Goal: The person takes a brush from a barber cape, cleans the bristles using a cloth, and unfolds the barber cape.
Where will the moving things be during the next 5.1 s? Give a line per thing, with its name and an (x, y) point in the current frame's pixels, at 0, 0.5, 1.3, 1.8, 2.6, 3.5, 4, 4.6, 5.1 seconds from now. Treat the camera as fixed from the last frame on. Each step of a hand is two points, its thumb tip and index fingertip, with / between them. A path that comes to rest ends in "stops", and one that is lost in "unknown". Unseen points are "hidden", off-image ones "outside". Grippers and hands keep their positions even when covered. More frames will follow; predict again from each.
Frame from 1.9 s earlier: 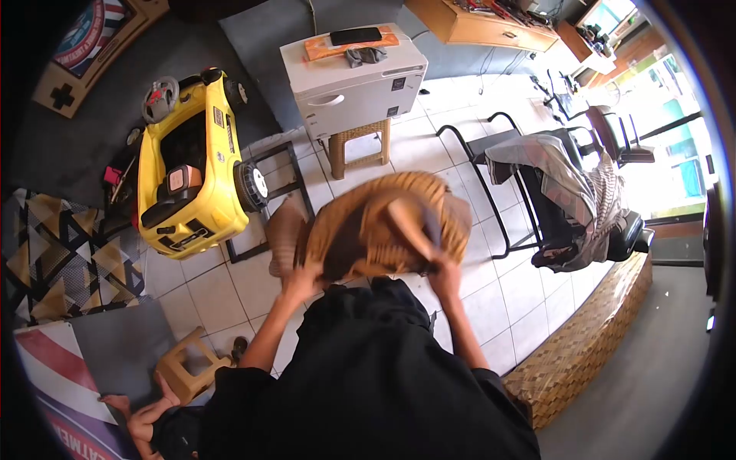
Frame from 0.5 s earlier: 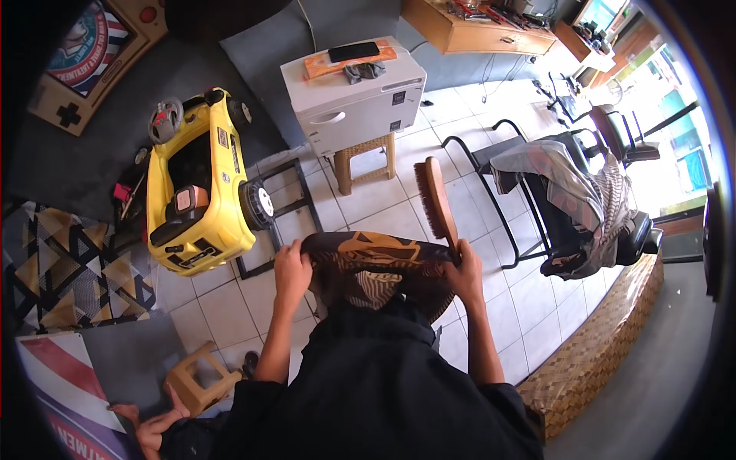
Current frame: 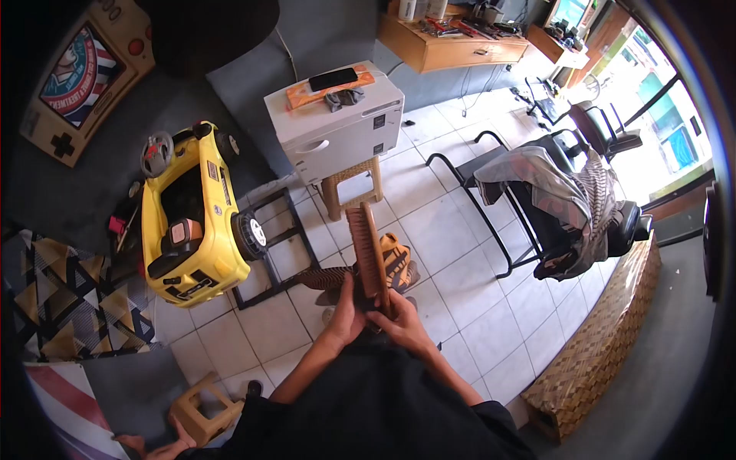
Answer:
wooden brush: (368, 258) (425, 231) (490, 217) (507, 223) (466, 195) (402, 276) (426, 286) (423, 254) (443, 286)
brown striped barber cape: (374, 274) (385, 281) (408, 288) (424, 285) (408, 263) (361, 287) (359, 291) (358, 240) (340, 285)
left hand: (355, 280)/(377, 280) (369, 300)/(374, 279) (400, 294)/(398, 262) (386, 294)/(389, 287) (378, 271)/(380, 267) (293, 292)/(294, 284) (312, 340)/(309, 337) (305, 327)/(305, 322) (291, 331)/(298, 316)
right hand: (375, 316)/(375, 300) (421, 283)/(423, 274) (445, 273)/(460, 275) (485, 266)/(488, 267) (440, 247)/(447, 248) (422, 303)/(431, 299) (426, 311)/(425, 306) (446, 291)/(441, 283) (436, 318)/(438, 316)

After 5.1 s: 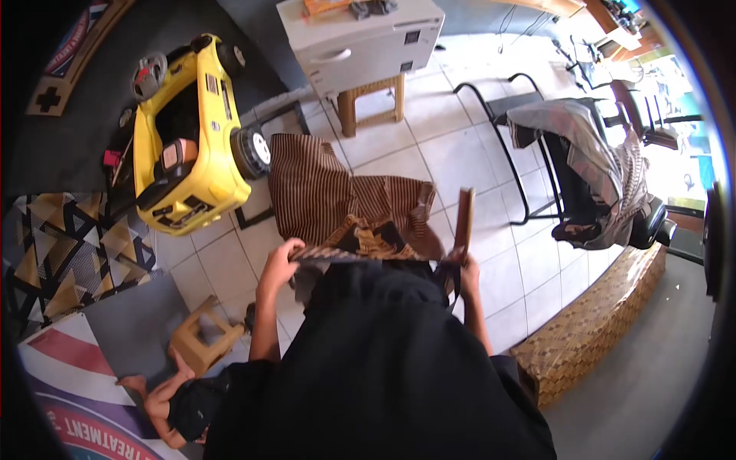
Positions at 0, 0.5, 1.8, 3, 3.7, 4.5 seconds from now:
wooden brush: (463, 228) (510, 266) (430, 196) (421, 239) (433, 239) (572, 207)
brown striped barber cape: (351, 213) (366, 235) (354, 245) (300, 262) (304, 275) (434, 254)
left hand: (292, 264)/(301, 247) (272, 274)/(278, 256) (408, 256)/(406, 240) (339, 263)/(349, 251) (402, 292)/(410, 266) (362, 228)/(364, 206)
right hand: (452, 262)/(454, 260) (475, 283)/(478, 278) (421, 261)/(430, 252) (361, 284)/(372, 276) (416, 296)/(427, 288) (540, 238)/(545, 231)

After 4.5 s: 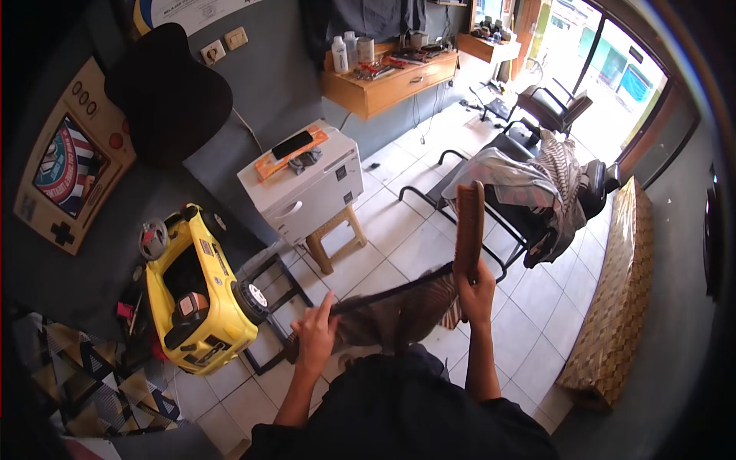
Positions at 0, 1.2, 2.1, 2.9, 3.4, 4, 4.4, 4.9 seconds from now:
wooden brush: (469, 233) (401, 287) (388, 263) (390, 266) (392, 268) (394, 270) (395, 271) (427, 227)
brown striped barber cape: (389, 316) (365, 292) (363, 308) (363, 316) (364, 318) (370, 327) (366, 322) (374, 315)
left hand: (338, 320)/(333, 305) (340, 280)/(327, 253) (353, 287)/(346, 272) (366, 300)/(371, 278) (343, 293)/(344, 279) (357, 296)/(360, 285) (356, 294)/(352, 284) (335, 298)/(334, 286)
right hand: (458, 268)/(461, 262) (413, 300)/(417, 307) (413, 289)/(410, 308) (415, 296)/(413, 311) (417, 340)/(427, 341) (394, 335)/(405, 339) (397, 321)/(406, 306) (409, 287)/(422, 282)

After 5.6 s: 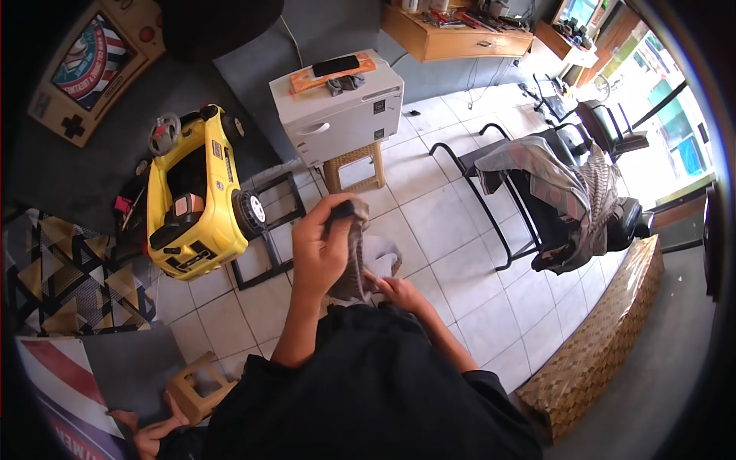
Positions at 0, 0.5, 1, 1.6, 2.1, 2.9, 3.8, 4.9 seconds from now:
wooden brush: (371, 277) (416, 207) (391, 277) (400, 248) (411, 208) (387, 188) (495, 214) (434, 310)
brown striped barber cape: (361, 255) (364, 265) (344, 255) (358, 254) (372, 243) (377, 249) (424, 258) (481, 284)
left hand: (351, 212)/(359, 204) (351, 224)/(361, 210) (311, 215)/(317, 200) (325, 215)/(322, 194) (352, 222)/(361, 211) (379, 246)/(380, 214) (405, 240)/(416, 231) (499, 242)/(500, 236)
right hand: (378, 282)/(384, 290) (420, 251)/(405, 271) (398, 286)/(407, 294) (399, 289)/(407, 295) (421, 253)/(408, 271) (381, 257)/(380, 240) (454, 262)/(458, 255) (434, 317)/(433, 329)

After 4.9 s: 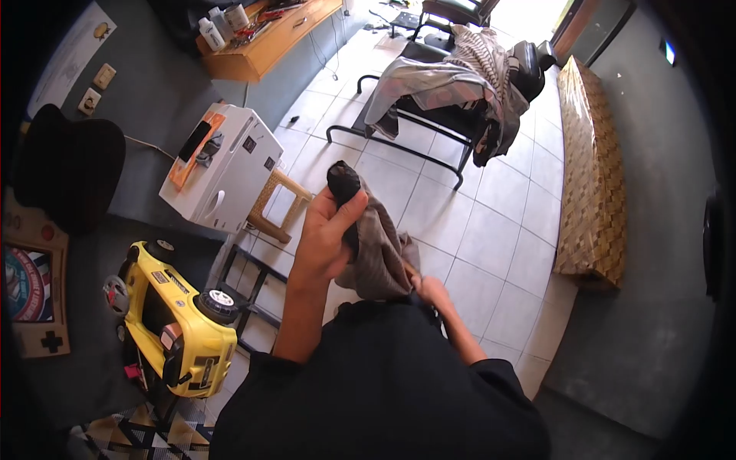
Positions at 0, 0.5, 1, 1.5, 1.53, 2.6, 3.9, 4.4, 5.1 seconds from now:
wooden brush: (409, 271) (412, 239) (416, 187) (404, 260) (404, 247) (404, 186) (405, 234) (396, 277) (387, 267)
brown striped barber cape: (375, 244) (367, 239) (351, 231) (324, 248) (328, 247) (333, 246) (368, 236) (365, 240) (386, 232)
left hand: (360, 196)/(360, 189) (342, 196)/(351, 186) (310, 198)/(318, 190) (276, 207)/(280, 196) (277, 207)/(281, 196) (284, 202)/(282, 183) (321, 190)/(324, 175) (320, 184)/(323, 172) (350, 200)/(356, 190)
right hand: (413, 278)/(422, 287) (382, 265)/(382, 269) (427, 230)/(414, 246) (409, 269)/(417, 280) (412, 262)/(418, 275) (409, 239)/(400, 257) (422, 252)/(427, 258) (402, 282)/(414, 286) (397, 272)/(407, 279)

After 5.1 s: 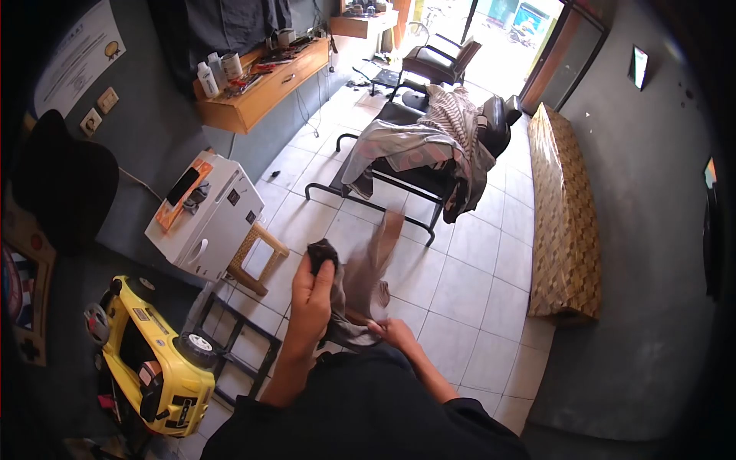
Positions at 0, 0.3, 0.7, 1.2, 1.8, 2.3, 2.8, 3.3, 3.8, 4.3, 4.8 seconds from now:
wooden brush: (360, 320) (361, 309) (363, 294) (365, 273) (390, 328) (372, 333) (358, 276) (339, 285) (323, 293) (308, 300) hidden
brown striped barber cape: (357, 287) (353, 310) (381, 275) (361, 327) (355, 322) (355, 341) (346, 351) (327, 352) (331, 356) (337, 354) (323, 359)
left hand: (326, 261)/(331, 252) (308, 252)/(313, 242) (352, 270)/(359, 267) (365, 281)/(360, 275) (345, 277)/(349, 265) (351, 308)/(369, 299) (347, 312)/(368, 300) (317, 312)/(318, 297) (344, 323)/(338, 312) (352, 328)/(344, 316) (331, 328)/(322, 311)
right hand: (369, 324)/(379, 331) (396, 318)/(405, 325) (370, 311)/(369, 330) (389, 301)/(384, 317) (391, 329)/(401, 333) (386, 328)/(391, 344) (397, 311)/(381, 325) (385, 333)/(394, 336) (350, 341)/(362, 347) (358, 311)/(361, 325) (360, 324)/(368, 321)

